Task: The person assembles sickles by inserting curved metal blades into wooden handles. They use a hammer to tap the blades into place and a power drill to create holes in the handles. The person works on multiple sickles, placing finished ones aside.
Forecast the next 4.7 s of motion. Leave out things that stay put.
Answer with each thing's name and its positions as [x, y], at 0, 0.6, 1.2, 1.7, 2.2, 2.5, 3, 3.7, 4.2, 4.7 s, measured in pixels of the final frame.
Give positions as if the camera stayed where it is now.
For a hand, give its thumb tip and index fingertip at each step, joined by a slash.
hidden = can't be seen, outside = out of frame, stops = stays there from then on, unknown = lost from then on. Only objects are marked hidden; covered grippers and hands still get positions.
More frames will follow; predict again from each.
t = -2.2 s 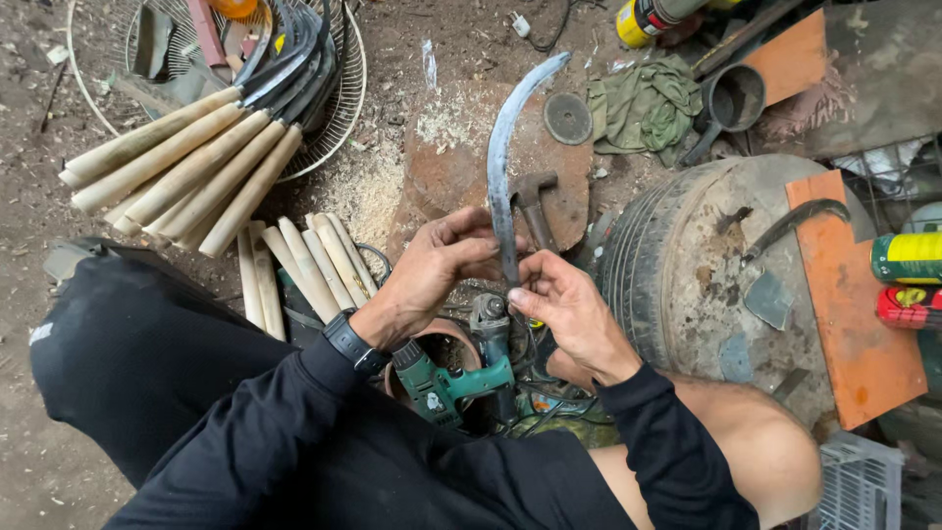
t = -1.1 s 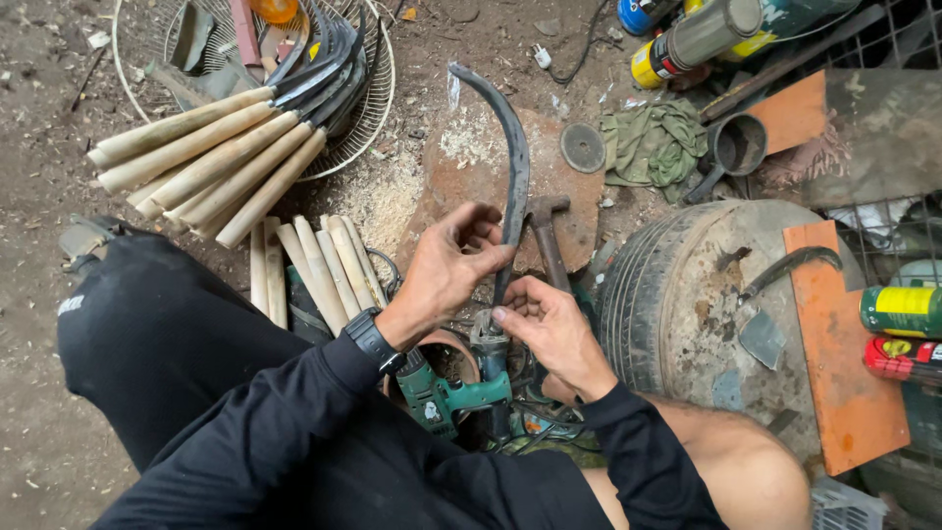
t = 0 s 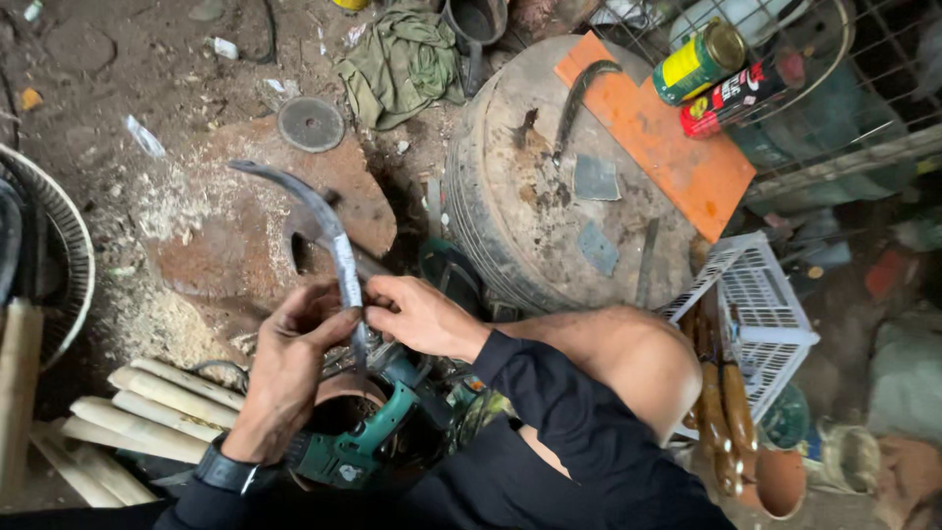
curved metal sickle blade: [337, 243] [256, 235] [197, 262] [205, 230] [236, 254] [240, 255] [231, 261] [238, 273] [247, 169] [302, 201]
pale wooden handle: [74, 474] [74, 474] [74, 474] [74, 474] [74, 474] [74, 474] [74, 474] [70, 522] [72, 439] outside
left hand: [347, 316]/[346, 284] [284, 299]/[278, 272] [191, 327]/[203, 307] [178, 376]/[193, 364] [146, 451]/[131, 442] [185, 465]/[173, 455] [188, 441]/[164, 443] [141, 489]/[99, 491] [93, 417]/[102, 383] [82, 348]/[70, 295]
right hand: [365, 314]/[360, 309] [353, 329]/[345, 328] [280, 367]/[276, 363] [283, 339]/[279, 334] [288, 329]/[287, 328] [291, 325]/[288, 324] [282, 328]/[283, 332] [280, 335]/[282, 337] [278, 304]/[273, 299] [330, 271]/[331, 272]

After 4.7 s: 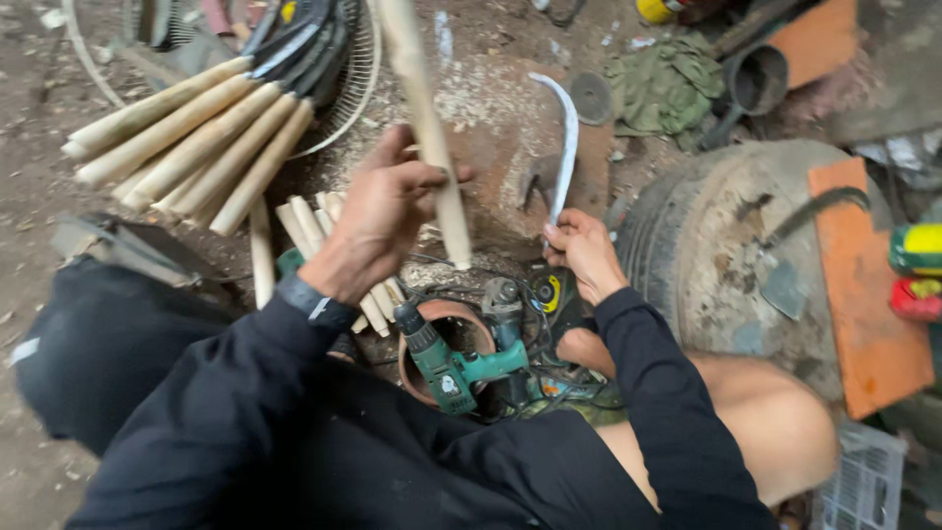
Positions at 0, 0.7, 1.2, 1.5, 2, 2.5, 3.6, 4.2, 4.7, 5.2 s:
curved metal sickle blade: [568, 159] [592, 158] [604, 143] stops
pale wooden handle: [427, 125] [465, 139] [473, 168] [456, 149] [430, 140] [554, 165] [474, 206] [456, 221] [456, 229] [489, 219]
green power drill: [443, 371] [443, 371] [443, 371] [455, 367] [540, 302] [532, 319] stops
small metal ferrule ring: hidden hidden hidden hidden hidden hidden [505, 291] [554, 217] [551, 215] [593, 188]
left hand: [438, 173]/[434, 127] [455, 178]/[447, 125] [477, 190]/[473, 129] [475, 175]/[467, 137] [459, 148]/[446, 121] [514, 179]/[502, 155] [496, 180]/[495, 158] [489, 170]/[466, 144] [477, 155]/[486, 160] [517, 211]/[500, 218]
right hand: [547, 227]/[545, 228] [588, 224]/[591, 217] [484, 294]/[486, 267] [435, 371]/[449, 311] [502, 319]/[509, 274] [461, 349]/[464, 343] [516, 302]/[500, 283] [569, 223]/[556, 201] [567, 221]/[554, 199] [601, 202]/[598, 168]

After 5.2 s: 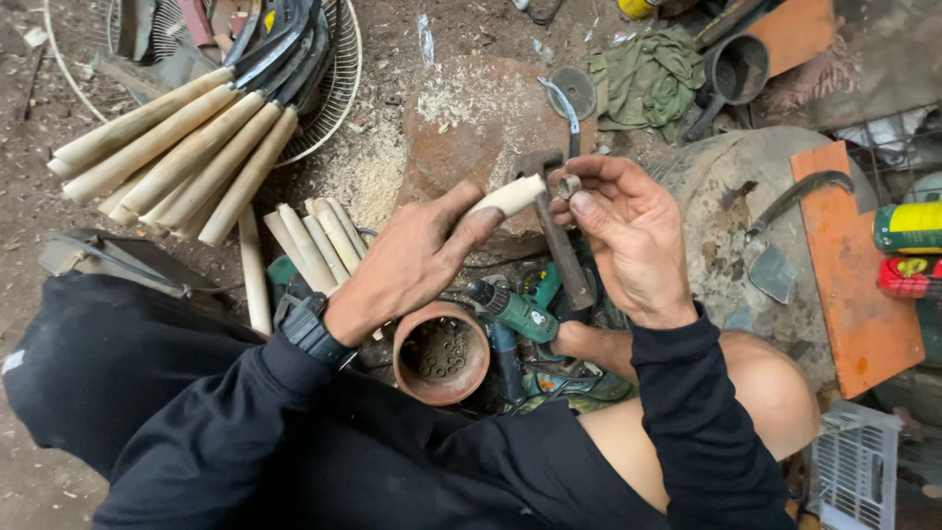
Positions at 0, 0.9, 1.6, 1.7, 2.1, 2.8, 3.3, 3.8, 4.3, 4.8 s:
pale wooden handle: [456, 228] [447, 221] [453, 155] [464, 156] [472, 155] [484, 154] [468, 179] [479, 193] [497, 160] [477, 189]
claw hammer: [558, 236] [558, 236] [623, 165] [667, 162] [536, 188] [574, 154] [591, 188] [625, 205] [640, 170] [625, 198]
small metal ferrule ring: [568, 185] [522, 132] [471, 129] [483, 135] hidden hidden [487, 104] [495, 94] [515, 148] [499, 97]
left hand: [491, 214]/[476, 221] [476, 183]/[485, 197] [504, 151]/[491, 157] [512, 154]/[492, 168] [505, 164]/[496, 138] [502, 168]/[502, 165] [522, 153]/[509, 148] [539, 144]/[522, 159] [539, 167]/[516, 170] [539, 147]/[517, 150]
right hand: [577, 200]/[573, 165] [568, 184]/[571, 153] [580, 192]/[608, 169] [618, 179]/[667, 139] [541, 207]/[561, 166] [564, 183]/[590, 147] [554, 196]/[566, 153] [576, 189]/[593, 163] [579, 183]/[625, 113] [582, 188]/[598, 164]

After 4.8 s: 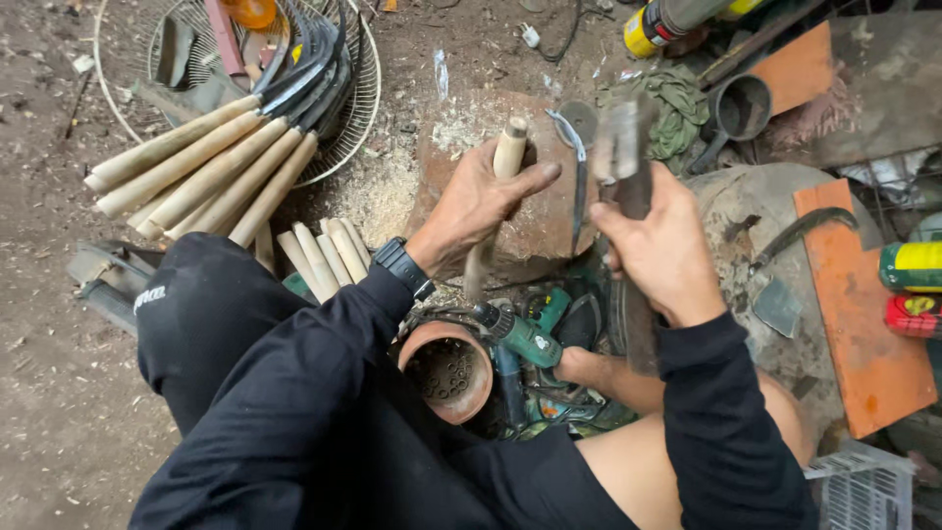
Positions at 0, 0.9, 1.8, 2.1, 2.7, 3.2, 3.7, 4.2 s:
pale wooden handle: [493, 209] hidden [497, 210] [486, 208] [492, 187] [465, 74] [453, 126] [389, 67]
green power drill: [528, 340] [528, 340] [528, 340] [528, 340] [526, 331] [519, 322] [586, 347] [625, 290]
claw hammer: [630, 218] [570, 200] [589, 274] [522, 294] [489, 393] stops
small metal ferrule ring: [517, 127] hidden [510, 100] [515, 105] [491, 162] [473, 202] [472, 244] [426, 174]
left hand: [552, 172]/[532, 174] [542, 194]/[524, 190] [551, 158]/[539, 155] [544, 160]/[531, 158] [486, 176]/[511, 152] [469, 133]/[448, 82] [487, 132]/[473, 111] [425, 58]/[423, 57]
right hand: [592, 210]/[607, 189] [583, 215]/[607, 187] [549, 269]/[568, 260] [511, 317]/[526, 290] [491, 363]/[498, 327] [509, 340]/[530, 307] [564, 227]/[514, 217] [540, 269]/[548, 235]

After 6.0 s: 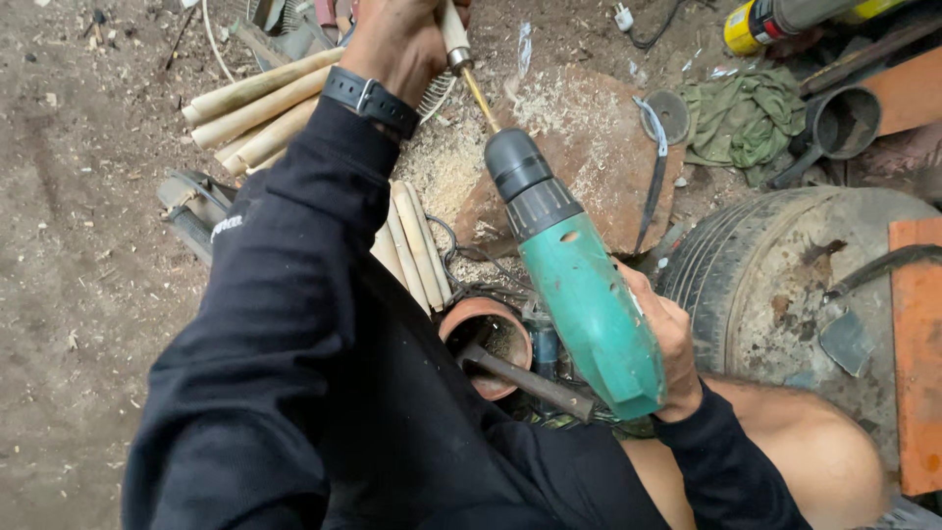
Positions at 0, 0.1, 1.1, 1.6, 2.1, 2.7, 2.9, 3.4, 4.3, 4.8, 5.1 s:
pale wooden handle: hidden hidden [456, 32] [463, 27] [451, 25] [457, 43] [465, 40] [466, 34] [451, 32] [459, 39] [432, 3]
green power drill: [586, 302] [586, 299] [585, 311] [611, 312] [587, 314] [604, 318] [616, 315] [597, 326] [608, 323] [635, 315] [676, 329]
small metal ferrule ring: hidden hidden [473, 92] [484, 90] [487, 85] [483, 109] [487, 109] [497, 103] [495, 97] [496, 107] [461, 50]
right hand: [576, 321]/[593, 274] [573, 321]/[593, 267] [581, 352]/[603, 272] [581, 339]/[590, 320] [574, 353]/[592, 307] [595, 362]/[615, 295] [592, 359]/[606, 321] [580, 365]/[593, 330] [582, 361]/[576, 348] [587, 357]/[594, 323] [619, 366]/[633, 303]

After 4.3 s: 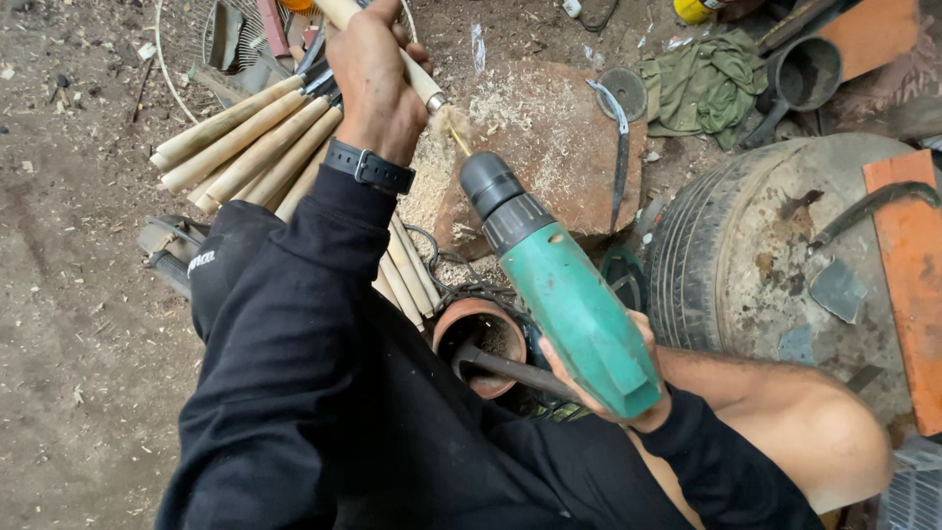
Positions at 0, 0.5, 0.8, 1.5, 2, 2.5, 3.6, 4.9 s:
pale wooden handle: [383, 47] [390, 53] [362, 22] [401, 49] [395, 44] [391, 57] [527, 61] [538, 125]
green power drill: [574, 309] [596, 297] [635, 305] [615, 315] [601, 310] [588, 316] [474, 331] [471, 360]
small metal ferrule ring: [437, 103] [439, 113] [399, 63] [420, 101] [422, 93] [427, 105] hidden [551, 172]
left hand: outside/[386, 13] outside outside outside/[397, 12] outside/[386, 10] outside/[358, 1] [545, 114]/[534, 93] [542, 93]/[530, 96]
right hand: [556, 350]/[547, 338] [558, 345]/[560, 311] [588, 350]/[593, 285] [582, 360]/[576, 340] [561, 352]/[563, 312] [553, 362]/[548, 328] [521, 367]/[497, 300] [525, 397]/[487, 349]

